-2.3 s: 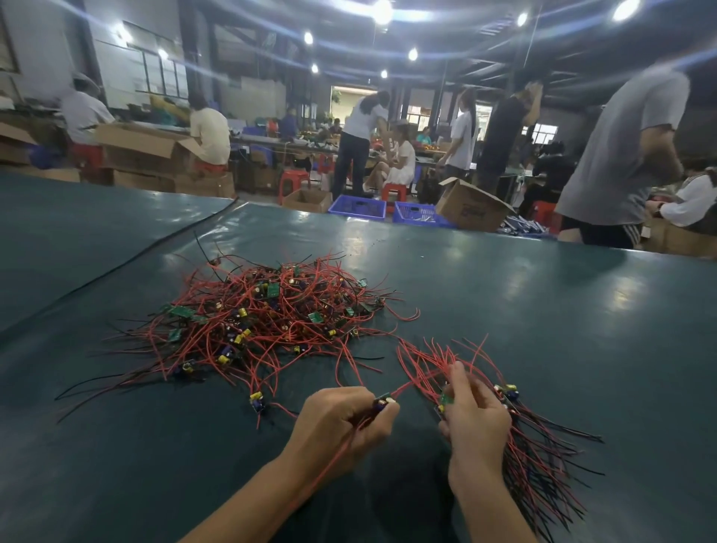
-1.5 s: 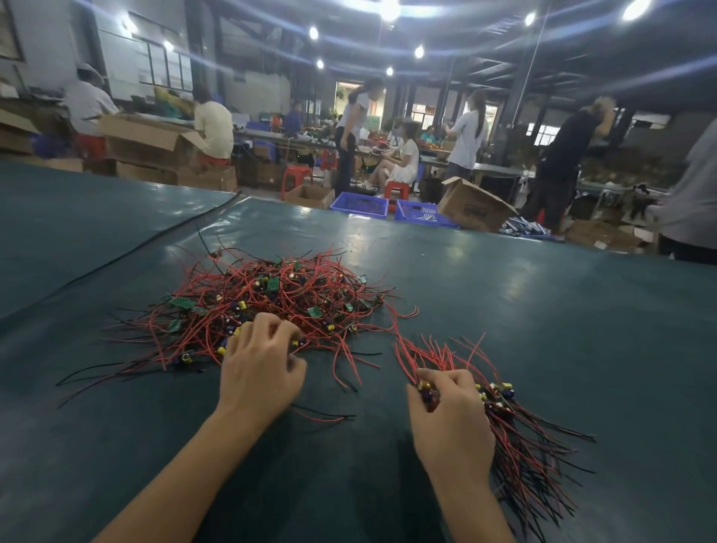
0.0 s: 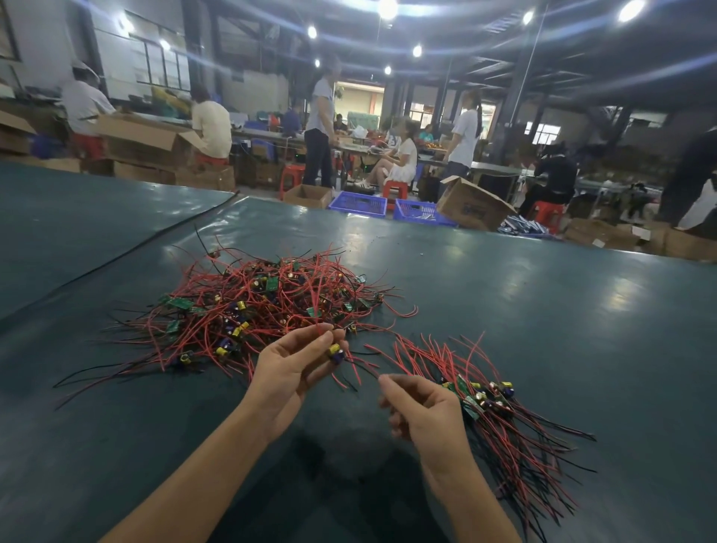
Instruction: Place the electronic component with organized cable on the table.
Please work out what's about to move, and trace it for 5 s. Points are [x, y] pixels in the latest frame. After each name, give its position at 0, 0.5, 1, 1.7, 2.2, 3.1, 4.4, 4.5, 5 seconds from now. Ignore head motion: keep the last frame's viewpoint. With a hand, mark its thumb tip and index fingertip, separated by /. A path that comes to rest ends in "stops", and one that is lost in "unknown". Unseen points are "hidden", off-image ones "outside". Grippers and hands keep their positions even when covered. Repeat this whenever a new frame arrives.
small circuit board with red and black wires: [335, 353] [320, 342] [377, 376] [362, 389] [363, 389] [347, 354] [356, 380] [350, 374] [365, 389]
left hand: [328, 340]/[333, 330] [310, 332]/[308, 331] [371, 361]/[372, 362] [390, 386]/[381, 399] [390, 386]/[385, 394] [352, 347]/[354, 352] [385, 359]/[388, 402] [374, 359]/[384, 398] [383, 375]/[381, 413]
right hand: [376, 384]/[375, 391] [395, 369]/[398, 355] [396, 364]/[373, 372] [414, 360]/[398, 366] [448, 351]/[430, 364] [445, 352]/[427, 358] [377, 368]/[362, 376] [371, 370]/[362, 374] [390, 369]/[373, 373]

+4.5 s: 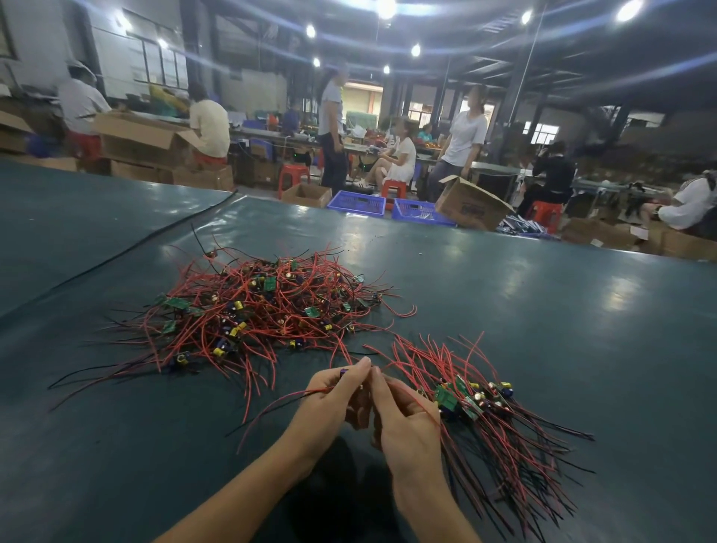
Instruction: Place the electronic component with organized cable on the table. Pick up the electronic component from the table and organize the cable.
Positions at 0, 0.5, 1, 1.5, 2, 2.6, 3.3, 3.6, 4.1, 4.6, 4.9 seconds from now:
small circuit board with red and black wires: [347, 375] [362, 390] [356, 377] [362, 385] [377, 393] [379, 373] [450, 396] [462, 375] hidden hidden hidden
left hand: [372, 360]/[382, 399] [381, 376]/[378, 414] [378, 369]/[374, 408] [382, 371]/[373, 416] [382, 378]/[367, 410] [392, 372]/[383, 398] [391, 419]/[381, 414] [378, 408]/[370, 407] [372, 404]/[366, 408] [326, 372]/[324, 362] [297, 358]/[285, 323]
right hand: [369, 370]/[359, 375] [388, 370]/[370, 374] [433, 355]/[411, 372] [439, 353]/[409, 357] [398, 365]/[369, 426] [393, 361]/[372, 385] [505, 347]/[454, 371] [454, 358]/[497, 322] [441, 385]/[452, 330] [394, 393]/[394, 367] [413, 391]/[415, 370]

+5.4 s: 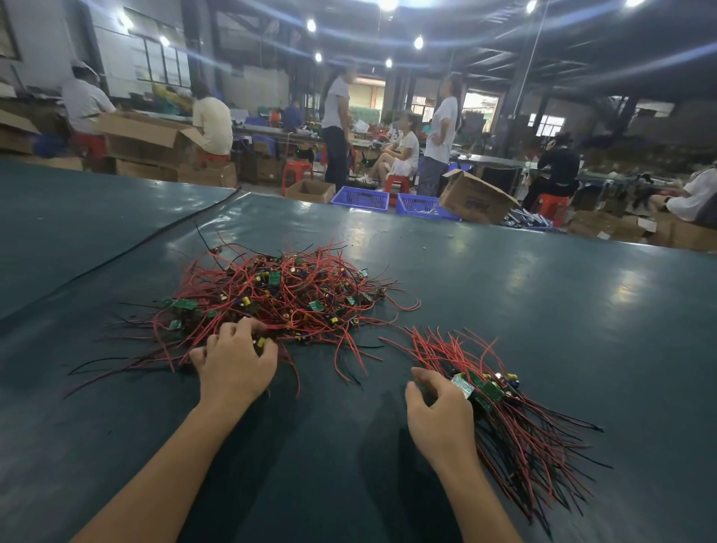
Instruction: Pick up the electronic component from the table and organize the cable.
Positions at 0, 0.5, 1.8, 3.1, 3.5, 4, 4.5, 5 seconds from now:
small circuit board with red and black wires: [259, 345] [299, 329] [360, 363] [372, 378] [364, 379] [358, 376] [350, 375] [356, 374]
left hand: [269, 334]/[263, 328] [303, 337]/[301, 320] [370, 360]/[369, 354] [395, 374]/[390, 390] [390, 372]/[385, 392] [386, 364]/[381, 398] [375, 360]/[371, 402] [386, 360]/[388, 397]
right hand: [412, 380]/[411, 366] [409, 382]/[413, 367] [397, 354]/[381, 335] [391, 360]/[385, 368] [386, 362]/[371, 366] [411, 353]/[399, 357] [450, 350]/[445, 346] [380, 359]/[362, 370]

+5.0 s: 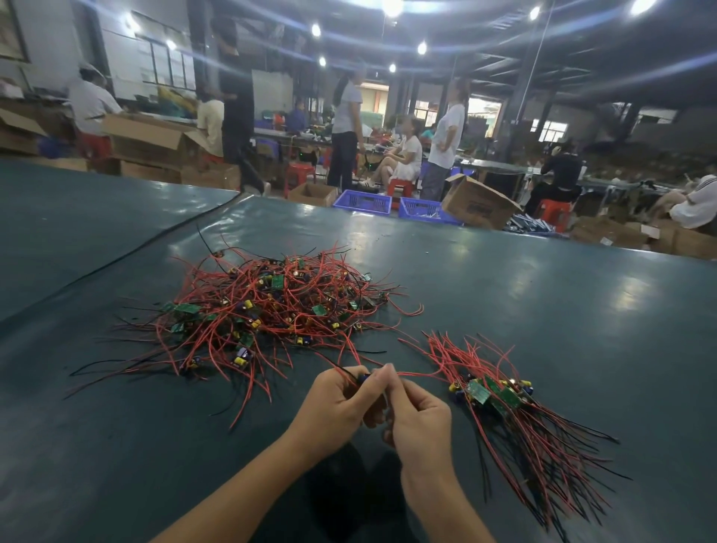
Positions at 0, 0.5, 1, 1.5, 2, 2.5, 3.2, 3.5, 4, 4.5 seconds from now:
small circuit board with red and black wires: [361, 381] [353, 385] [360, 390] [379, 379] [382, 385] [399, 365] [373, 378] [376, 383] [372, 387] [371, 378]
left hand: [390, 367]/[392, 404] [375, 367]/[366, 412] [381, 376]/[369, 407] [382, 360]/[381, 390] [387, 353]/[401, 400] [414, 374]/[413, 390] [393, 365]/[389, 408] [400, 373]/[388, 414] [397, 381]/[381, 418] [398, 365]/[383, 409]
right hand: [384, 365]/[365, 376] [477, 366]/[461, 366] [401, 362]/[378, 379] [384, 369]/[377, 371] [384, 366]/[368, 378] [420, 358]/[404, 374] [394, 364]/[375, 389] [418, 358]/[400, 364] [445, 357]/[451, 339] [453, 351]/[442, 347]

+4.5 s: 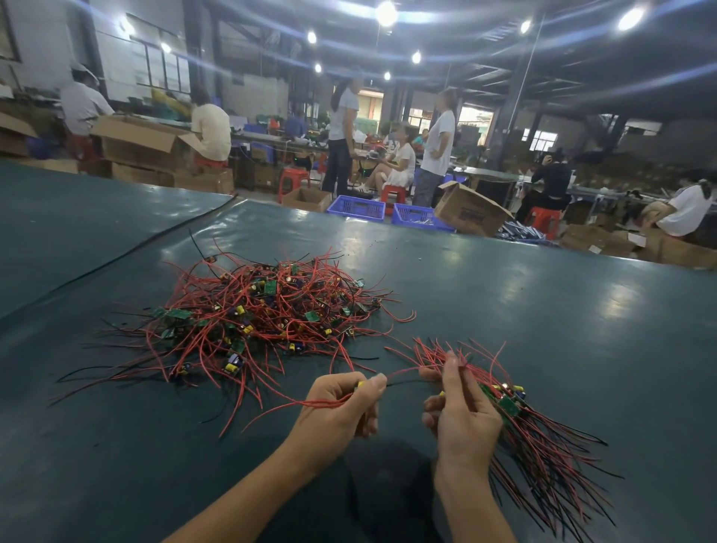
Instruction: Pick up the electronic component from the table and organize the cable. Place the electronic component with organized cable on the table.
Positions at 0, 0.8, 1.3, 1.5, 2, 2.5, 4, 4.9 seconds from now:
small circuit board with red and black wires: [363, 385] [375, 398] [376, 390] [375, 394] [371, 381] [454, 357] hidden hidden
small circuit board with red and black wires: [232, 364] [232, 364] [232, 364] [232, 364] [232, 364] [232, 364] [351, 365] [373, 383]
left hand: [390, 373]/[375, 416] [393, 389]/[379, 426] [392, 380]/[389, 419] [385, 377]/[382, 420] [376, 361]/[378, 405] [374, 385]/[368, 420] [359, 387]/[367, 373] [344, 356]/[349, 369]
right hand: [444, 358]/[433, 354] [438, 360]/[423, 368] [466, 364]/[460, 363] [454, 362]/[501, 347] [367, 385]/[368, 364] [452, 356]/[459, 351] [388, 373]/[362, 394] [393, 378]/[382, 385]

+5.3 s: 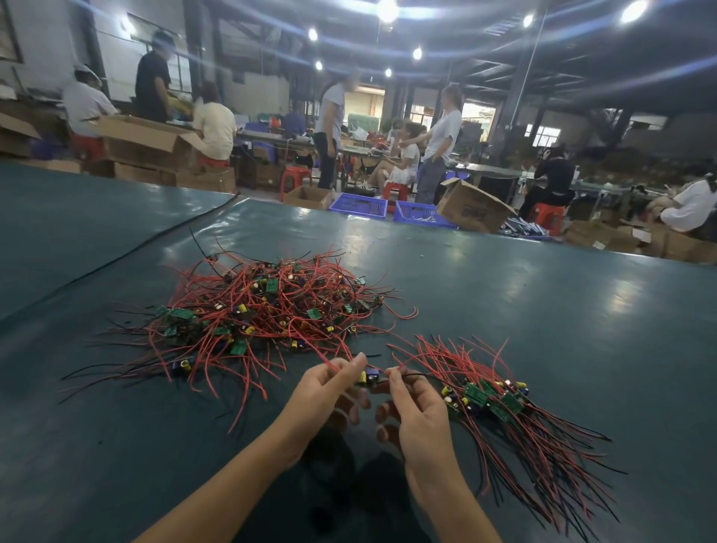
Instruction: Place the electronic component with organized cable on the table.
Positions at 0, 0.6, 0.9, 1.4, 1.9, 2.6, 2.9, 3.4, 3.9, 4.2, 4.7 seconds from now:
small circuit board with red and black wires: [369, 376] [357, 384] [353, 386] [354, 381] [351, 366] [362, 392] [378, 364] [367, 382] [362, 385] [359, 383] [361, 389]
left hand: [366, 358]/[370, 387] [388, 376]/[376, 403] [383, 378]/[367, 410] [384, 372]/[378, 402] [378, 360]/[366, 395] [369, 345]/[382, 396] [365, 359]/[368, 375] [383, 361]/[384, 401] [379, 369]/[363, 412] [380, 359]/[383, 400] [394, 375]/[376, 415]
right hand: [387, 372]/[377, 378] [383, 372]/[365, 395] [429, 363]/[410, 368] [389, 362]/[367, 385] [444, 358]/[423, 362] [373, 371]/[347, 391] [387, 366]/[369, 379] [391, 365]/[370, 383] [441, 356]/[426, 355] [383, 368]/[361, 393] [450, 356]/[430, 359]

